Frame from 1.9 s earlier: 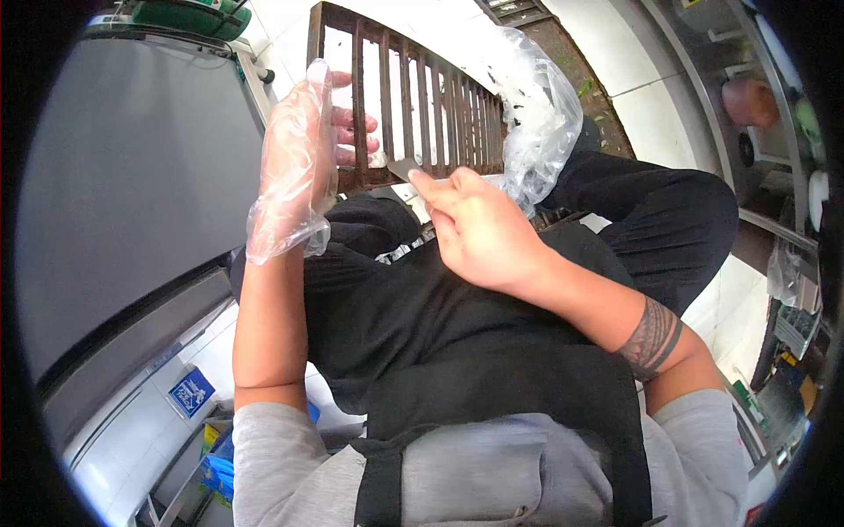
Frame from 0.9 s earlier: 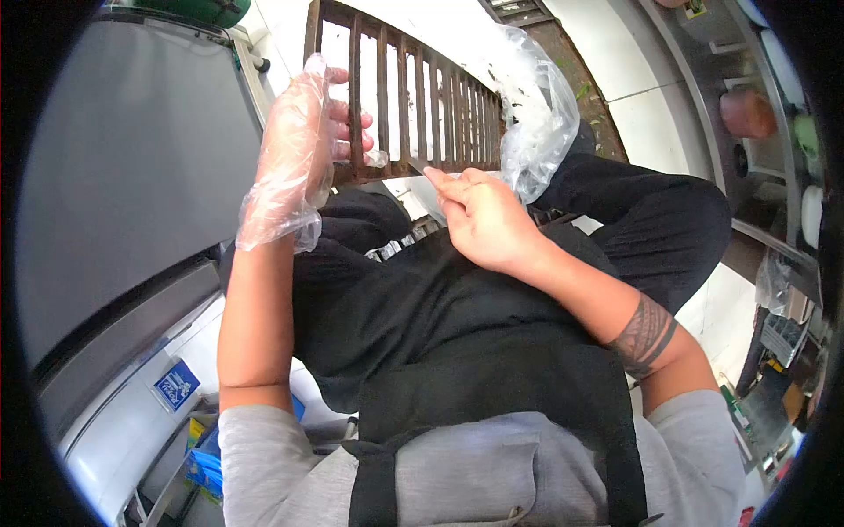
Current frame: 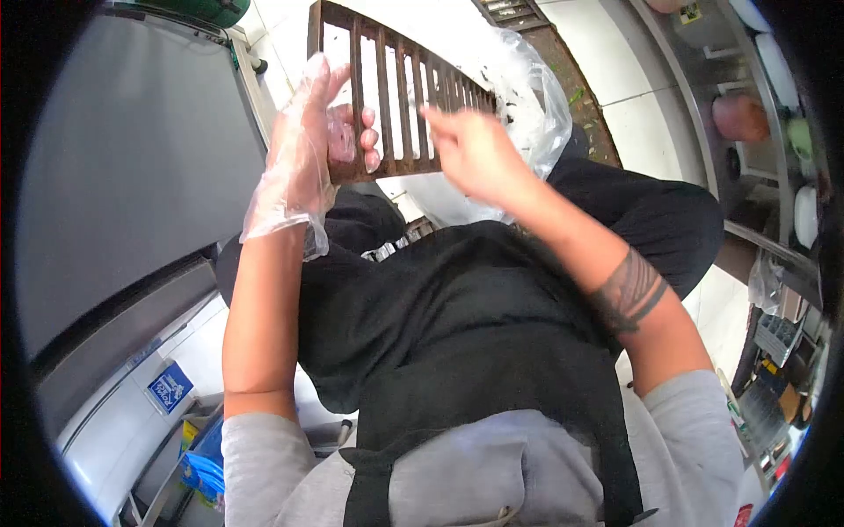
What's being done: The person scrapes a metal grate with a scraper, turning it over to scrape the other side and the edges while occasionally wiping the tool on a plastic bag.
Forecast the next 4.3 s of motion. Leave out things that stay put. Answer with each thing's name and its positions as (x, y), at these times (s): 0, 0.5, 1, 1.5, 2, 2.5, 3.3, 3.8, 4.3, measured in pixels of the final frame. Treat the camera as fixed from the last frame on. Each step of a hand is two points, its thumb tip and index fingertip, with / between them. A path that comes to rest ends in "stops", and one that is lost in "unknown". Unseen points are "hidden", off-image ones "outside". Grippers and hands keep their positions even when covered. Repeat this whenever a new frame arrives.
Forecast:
rusty metal grate: (414, 97) (413, 104) (417, 99) (423, 104) (423, 106) (448, 108) (439, 97) (456, 124) (428, 104)
yellow-handled metal scraper: (422, 109) (416, 70) (422, 118) (422, 59) (464, 185) (455, 93) (451, 113) (446, 59) (456, 176)
left hand: (324, 58)/(358, 72) (327, 63)/(356, 77) (329, 57)/(354, 78) (340, 58)/(364, 76) (375, 70)/(397, 86) (417, 72)/(440, 111) (397, 72)/(420, 93) (416, 76)/(424, 72) (338, 49)/(387, 83)
right hand: (442, 136)/(425, 114) (433, 95)/(417, 81) (445, 142)/(424, 117) (439, 80)/(420, 59) (475, 201)/(455, 169) (474, 135)/(463, 136) (469, 136)/(453, 134) (468, 89)/(457, 87) (469, 201)/(463, 164)

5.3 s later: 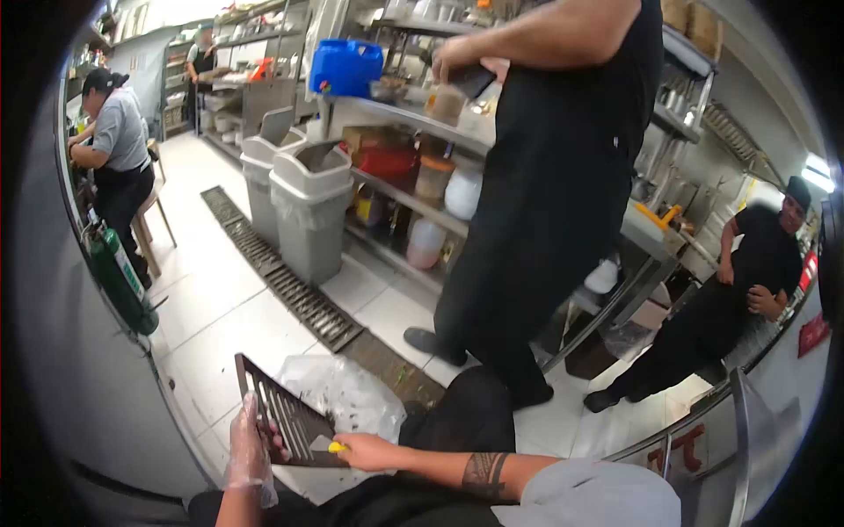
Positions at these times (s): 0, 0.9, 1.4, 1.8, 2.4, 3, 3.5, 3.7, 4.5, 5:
yellow-handled metal scraper: (334, 447) (298, 408) (317, 454) (320, 445) (303, 439) (310, 448) (305, 437) (303, 435) (305, 440) (299, 441)
left hand: (246, 391)/(268, 410) (261, 392)/(270, 407) (247, 392)/(260, 405) (252, 391)/(262, 404) (250, 390)/(260, 403) (242, 393)/(259, 405) (245, 389)/(262, 406) (248, 388)/(263, 405) (236, 383)/(252, 400) (228, 383)/(246, 397)
right hand: (341, 453)/(339, 443) (303, 411)/(299, 405) (322, 451)/(315, 446) (334, 450)/(325, 442) (323, 434)/(321, 432) (324, 451)/(310, 446) (324, 442)/(321, 440) (318, 436)/(315, 433) (320, 442)/(309, 439) (310, 445)/(301, 439)

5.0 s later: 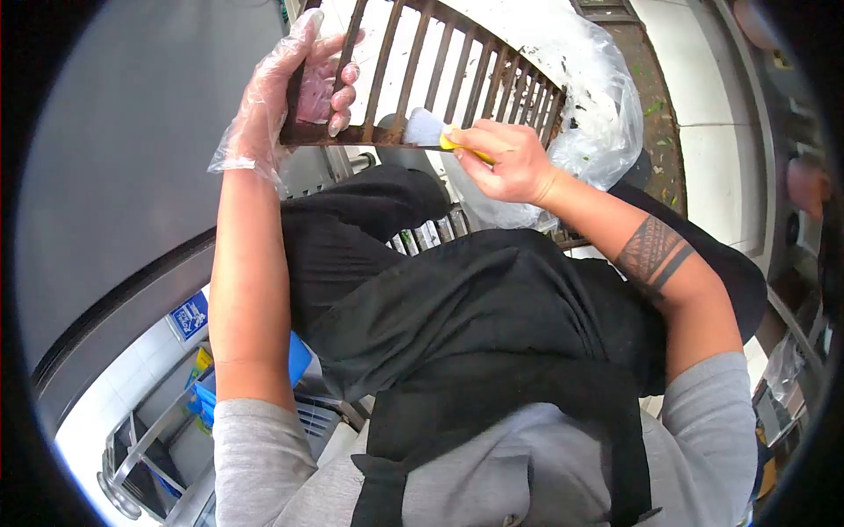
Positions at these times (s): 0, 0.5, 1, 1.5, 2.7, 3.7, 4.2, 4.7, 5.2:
rusty metal grate: (442, 76) (440, 68) (441, 71) (446, 76) (445, 97) (451, 87) (457, 97) (453, 104) (457, 88)
yellow-handled metal scraper: (447, 138) (460, 126) (457, 124) (455, 126) (490, 168) (471, 156) (510, 150) (517, 166) (484, 161)
left hand: (305, 17)/(364, 38) (314, 5)/(375, 30) outside/(373, 34) (312, 11)/(375, 36) (334, 28)/(374, 48) (331, 23)/(373, 43) (344, 26)/(375, 49) (363, 45)/(374, 64) (362, 42)/(381, 61)
right hand: (464, 152)/(452, 137) (475, 137)/(465, 113) (483, 132)/(466, 115) (473, 130)/(458, 116) (495, 172)/(489, 185) (469, 158)/(470, 146) (510, 166)/(503, 158) (518, 184)/(519, 155) (508, 177)/(499, 153)

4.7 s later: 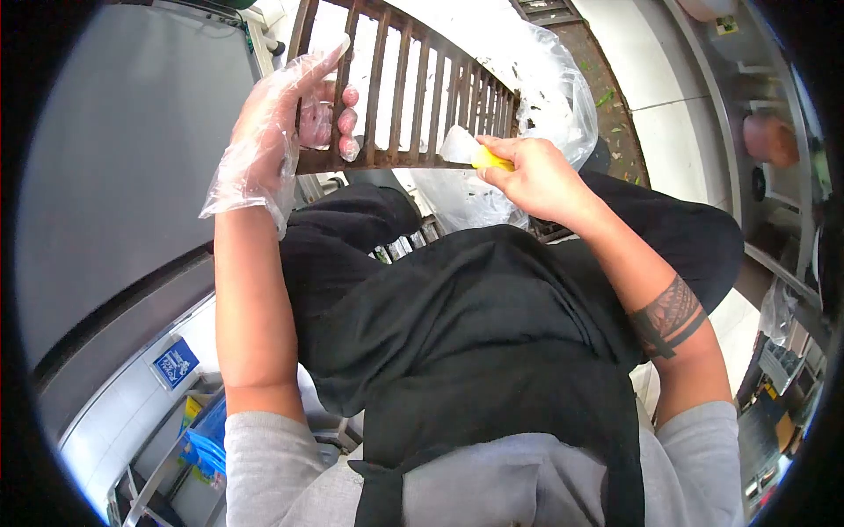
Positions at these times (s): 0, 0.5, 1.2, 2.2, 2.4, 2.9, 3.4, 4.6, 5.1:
rusty metal grate: (422, 95) (423, 83) (421, 78) (416, 74) (416, 76) (422, 76) (418, 83) (417, 80) (427, 82)
yellow-handled metal scraper: (483, 157) (452, 154) (449, 146) (450, 149) (452, 148) (446, 148) (530, 123) (456, 150) (453, 152)
left hand: (344, 46)/(349, 67) (341, 46)/(353, 68) (318, 30)/(335, 48) (321, 24)/(340, 40) (323, 25)/(339, 41) (325, 20)/(340, 39) (333, 26)/(344, 44) (320, 14)/(338, 40) (318, 10)/(342, 38)
right hand: (486, 172)/(484, 147) (476, 165)/(464, 146) (458, 159)/(445, 135) (451, 160)/(443, 148) (453, 158)/(448, 138) (447, 159)/(437, 146) (531, 139)/(528, 121) (455, 160)/(455, 140) (452, 161)/(451, 140)

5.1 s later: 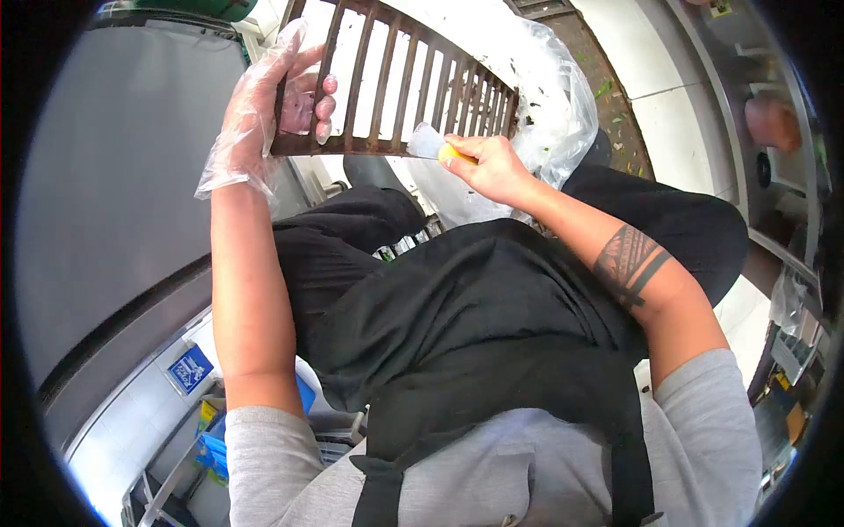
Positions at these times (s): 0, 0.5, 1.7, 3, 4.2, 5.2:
rusty metal grate: (411, 87) (411, 86) (398, 84) (409, 95) (364, 75) (362, 65)
yellow-handled metal scraper: (447, 153) (441, 149) (429, 145) (467, 171) (457, 87) (462, 137)
left hand: (298, 28)/(327, 50) (301, 30)/(328, 50) (301, 34)/(327, 55) (297, 41)/(321, 58) (279, 28)/(316, 81) (288, 29)/(315, 81)
right hand: (447, 162)/(445, 141) (445, 162)/(442, 141) (434, 149)/(426, 129) (467, 159)/(460, 154) (463, 100)/(466, 116) (459, 140)/(462, 137)

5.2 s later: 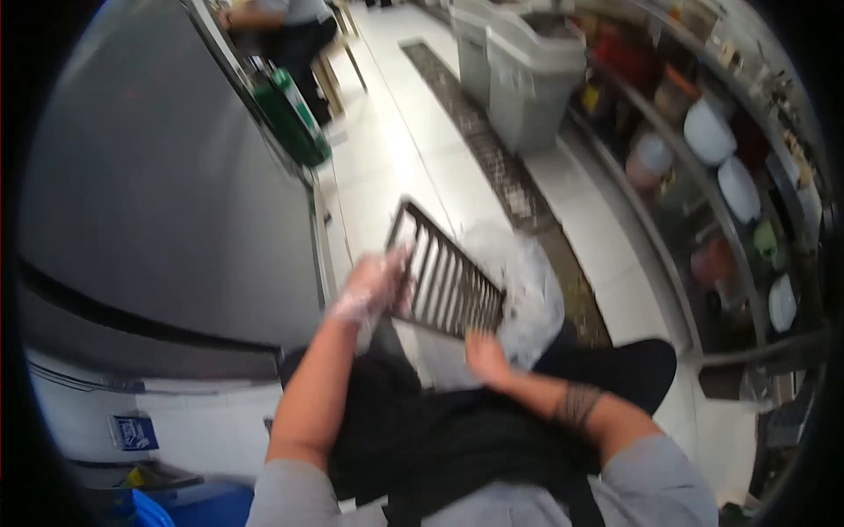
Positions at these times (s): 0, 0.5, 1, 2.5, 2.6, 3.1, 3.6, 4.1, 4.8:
yellow-handled metal scraper: (471, 329) (471, 349) (463, 321) (438, 297) (436, 265) (443, 283) (458, 270) stops
left hand: (413, 245)/(411, 277) (400, 245)/(401, 261) (394, 245)/(398, 258) (389, 239)/(395, 265) (389, 239)/(399, 266) (396, 242)/(404, 269) (402, 242)/(414, 268) (418, 255)/(426, 271) (420, 260)/(428, 270)
right hand: (470, 331)/(470, 329) (470, 351)/(472, 342) (464, 317)/(462, 316) (445, 306)/(440, 295) (440, 279)/(435, 270) (444, 280)/(442, 271) (461, 278)/(459, 268) stops

